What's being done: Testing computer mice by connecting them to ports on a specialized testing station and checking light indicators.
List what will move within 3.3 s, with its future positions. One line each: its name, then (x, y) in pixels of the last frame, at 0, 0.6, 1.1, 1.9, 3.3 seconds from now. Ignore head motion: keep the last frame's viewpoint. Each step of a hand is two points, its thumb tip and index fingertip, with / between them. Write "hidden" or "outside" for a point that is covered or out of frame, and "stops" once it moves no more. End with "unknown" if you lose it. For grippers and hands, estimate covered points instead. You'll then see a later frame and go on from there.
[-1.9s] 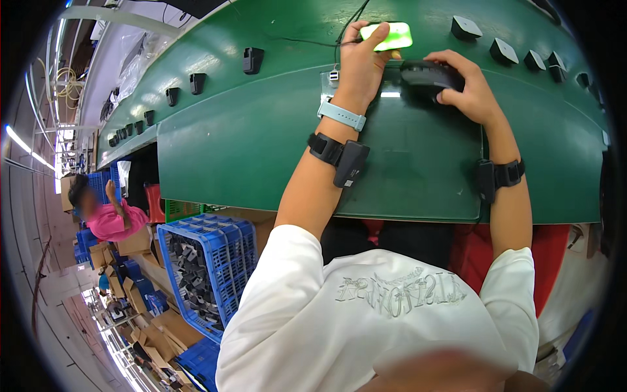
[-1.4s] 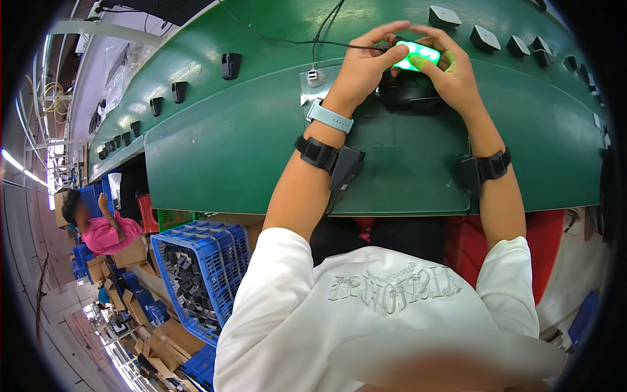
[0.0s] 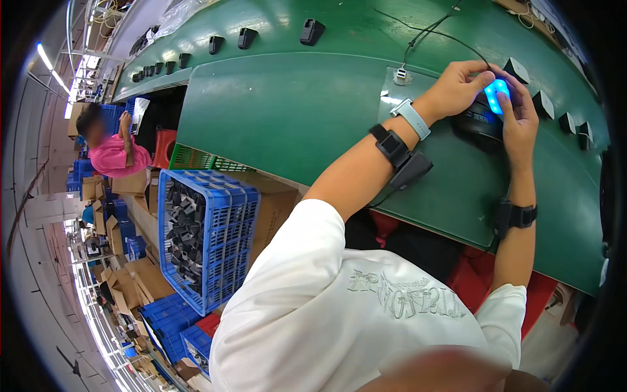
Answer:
black mouse charging dock with light-up base: (498, 96) (492, 95) (325, 27) (317, 33) (317, 33)
black mouse charging dock with light-up base: (516, 71) (516, 71) (516, 71) (524, 73) (507, 91)
thin black charging cable: (465, 46) (489, 42) (493, 29) (495, 82) (514, 64)
left hand: (495, 80)/(501, 76) (503, 109)/(497, 84) (343, 27)/(329, 14) (507, 70)/(508, 44) (479, 106)/(472, 70)
right hand: (500, 92)/(499, 73) (508, 91)/(501, 83) (511, 81)/(503, 74) (527, 87)/(524, 80) (508, 91)/(502, 83)

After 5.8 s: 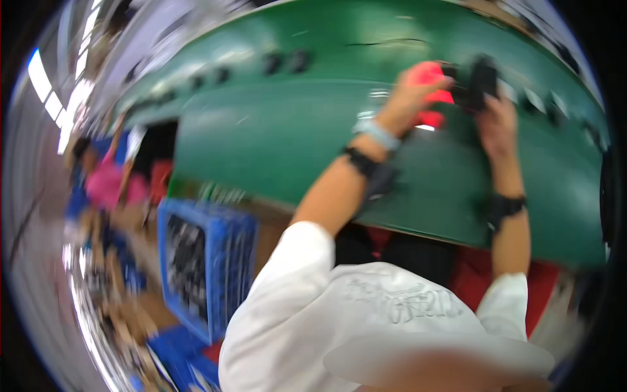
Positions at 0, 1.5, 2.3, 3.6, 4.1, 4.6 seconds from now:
black computer mouse: (481, 84) (459, 115) (458, 142) stops
black mouse charging dock with light-up base: (436, 82) (467, 82) (491, 118) (500, 110) (497, 106) (508, 112)
thin black charging cable: (397, 41) hidden (444, 48) (390, 71) (380, 60) (410, 53)
left hand: (447, 87)/(449, 73) (412, 66)/(415, 63) (414, 72)/(417, 72) (449, 93)/(453, 89) (407, 57)/(413, 52) (430, 68)/(431, 72)
right hand: (487, 94)/(482, 75) (451, 129)/(454, 99) (450, 106)/(450, 92) (466, 111)/(465, 83) (468, 116)/(477, 84) (469, 108)/(479, 86)

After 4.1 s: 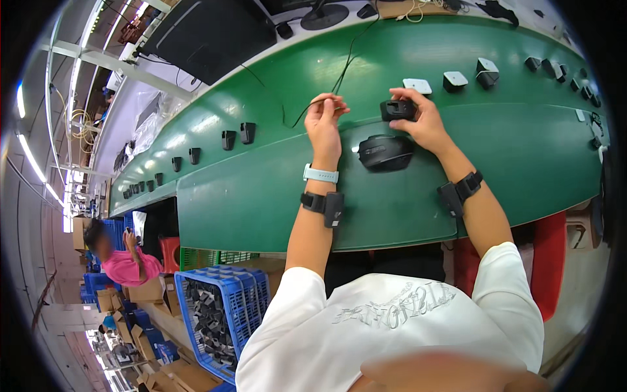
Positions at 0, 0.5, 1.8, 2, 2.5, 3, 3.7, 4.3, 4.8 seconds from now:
black mouse charging dock with light-up base: (398, 110) (402, 102) (391, 117) (385, 111) (390, 96) (256, 121) (248, 134) stops
black mouse charging dock with light-up base: (417, 87) (417, 87) (417, 87) (417, 87) (417, 87) (417, 87) (393, 92) (395, 94) (398, 97)
thin black charging cable: (302, 113) (325, 94) (314, 110) (319, 112) (331, 117) (337, 117) (312, 112) (320, 113) (328, 114)
left hand: (323, 99)/(327, 93) (347, 99)/(351, 101) (365, 116)/(364, 116) (368, 118)/(367, 112) (391, 101)/(375, 87) (247, 105)/(256, 110) (363, 106)/(351, 99) (360, 100)/(364, 94) (383, 104)/(384, 99)
right hand: (395, 124)/(392, 92) (394, 117)/(396, 92) (387, 118)/(377, 107) (382, 116)/(374, 104) (393, 115)/(393, 87) (384, 124)/(382, 112) (391, 107)/(390, 84) (384, 106)/(394, 81) (400, 109)/(398, 82)

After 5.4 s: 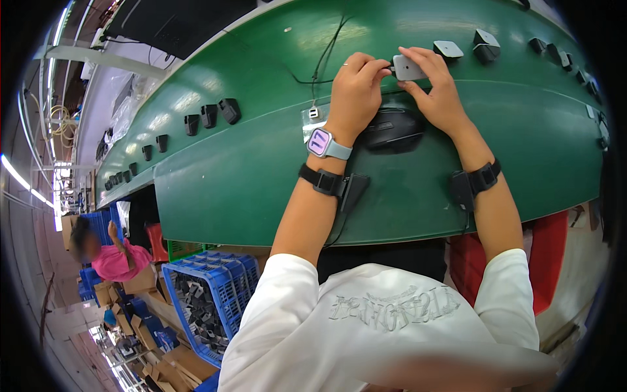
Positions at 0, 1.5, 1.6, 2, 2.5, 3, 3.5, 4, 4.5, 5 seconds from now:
black computer mouse: (394, 130) (394, 130) (394, 130) (386, 130) (438, 74) (422, 61) (415, 57) stops
black mouse charging dock with light-up base: (409, 68) (366, 73) (361, 74) (351, 76) (371, 63) (393, 77) (392, 78) (387, 74) (392, 78) (390, 78)
thin black charging cable: (315, 82) (291, 87) (286, 85) (275, 82) (297, 74) (329, 36) (329, 45) (325, 37) (331, 39) (331, 37)
left hand: (385, 73)/(384, 67) (352, 51)/(354, 62) (345, 51)/(347, 63) (331, 57)/(336, 50) (374, 74)/(365, 42) (396, 81)/(387, 57) (394, 80)/(379, 63) (386, 70)/(371, 58) (392, 75)/(375, 60) (391, 78)/(376, 58)
right hand: (405, 83)/(402, 50) (388, 141)/(383, 79) (386, 147)/(379, 83) (399, 146)/(370, 106) (461, 75)/(412, 52) (433, 60)/(417, 45) (416, 68)/(424, 44) (427, 60)/(418, 47) stops

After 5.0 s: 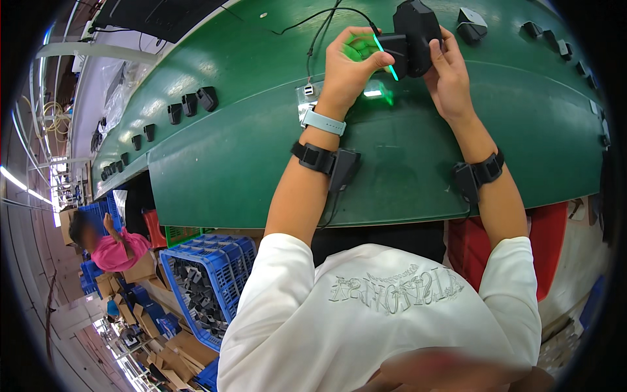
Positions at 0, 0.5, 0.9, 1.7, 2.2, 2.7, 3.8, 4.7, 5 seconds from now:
black computer mouse: (417, 37) (403, 44) (400, 49) (406, 43) (415, 37) (416, 39) (407, 50) stops
black mouse charging dock with light-up base: (392, 55) (381, 60) (381, 69) (384, 61) (394, 55) (395, 57) (385, 67) stops
thin black charging cable: (329, 10) (321, 40) (320, 45) (324, 45) (322, 28) (323, 34) (322, 48) stops
left hand: (393, 54)/(377, 34) (393, 72)/(376, 40) (394, 78)/(381, 34) (397, 79)/(381, 41) (397, 66)/(376, 38) (398, 69)/(379, 41) (398, 83)/(387, 41) (397, 85)/(391, 46) (396, 85)/(391, 46)
right hand: (434, 39)/(424, 24) (398, 73)/(429, 26) (393, 81)/(423, 32) (399, 76)/(427, 30) (425, 46)/(423, 25) (421, 53)/(427, 27) (397, 80)/(429, 34) stops

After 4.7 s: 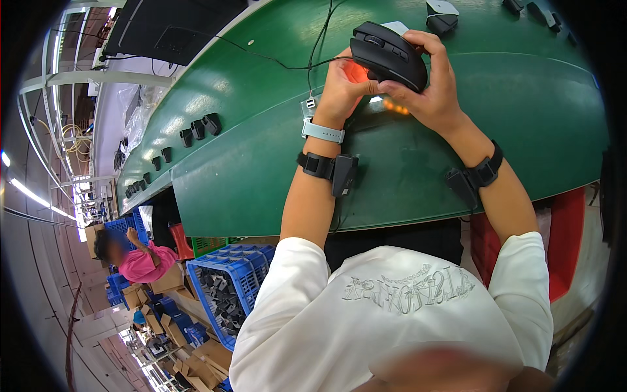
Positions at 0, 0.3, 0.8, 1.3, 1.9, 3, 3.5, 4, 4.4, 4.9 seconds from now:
black computer mouse: (389, 57) (389, 57) (389, 57) (384, 54) (388, 55) (389, 55) (384, 62) (389, 54) (412, 46) (391, 109)
black mouse charging dock with light-up base: (375, 74) (374, 75) (375, 76) (377, 79) (375, 76) (379, 78) (367, 80) (378, 75) (348, 42) (374, 57)
thin black charging cable: (313, 66) (313, 65) (312, 66) (310, 63) (313, 62) (314, 73) (311, 69) (313, 70) (287, 56) (309, 78)
left hand: (388, 89)/(379, 51) (387, 90)/(379, 51) (386, 91)/(379, 54) (381, 87)/(372, 51) (377, 88)/(371, 54) (390, 95)/(378, 51) (384, 91)/(374, 52) (392, 93)/(380, 51) (330, 41)/(335, 34) (373, 54)/(366, 42)
right hand: (384, 86)/(408, 34) (383, 86)/(408, 35) (382, 85)/(406, 34) (383, 95)/(411, 35) (386, 84)/(407, 36) (397, 81)/(399, 36) (392, 86)/(395, 38) (396, 79)/(400, 33) (426, 64)/(416, 29) (391, 84)/(392, 43)

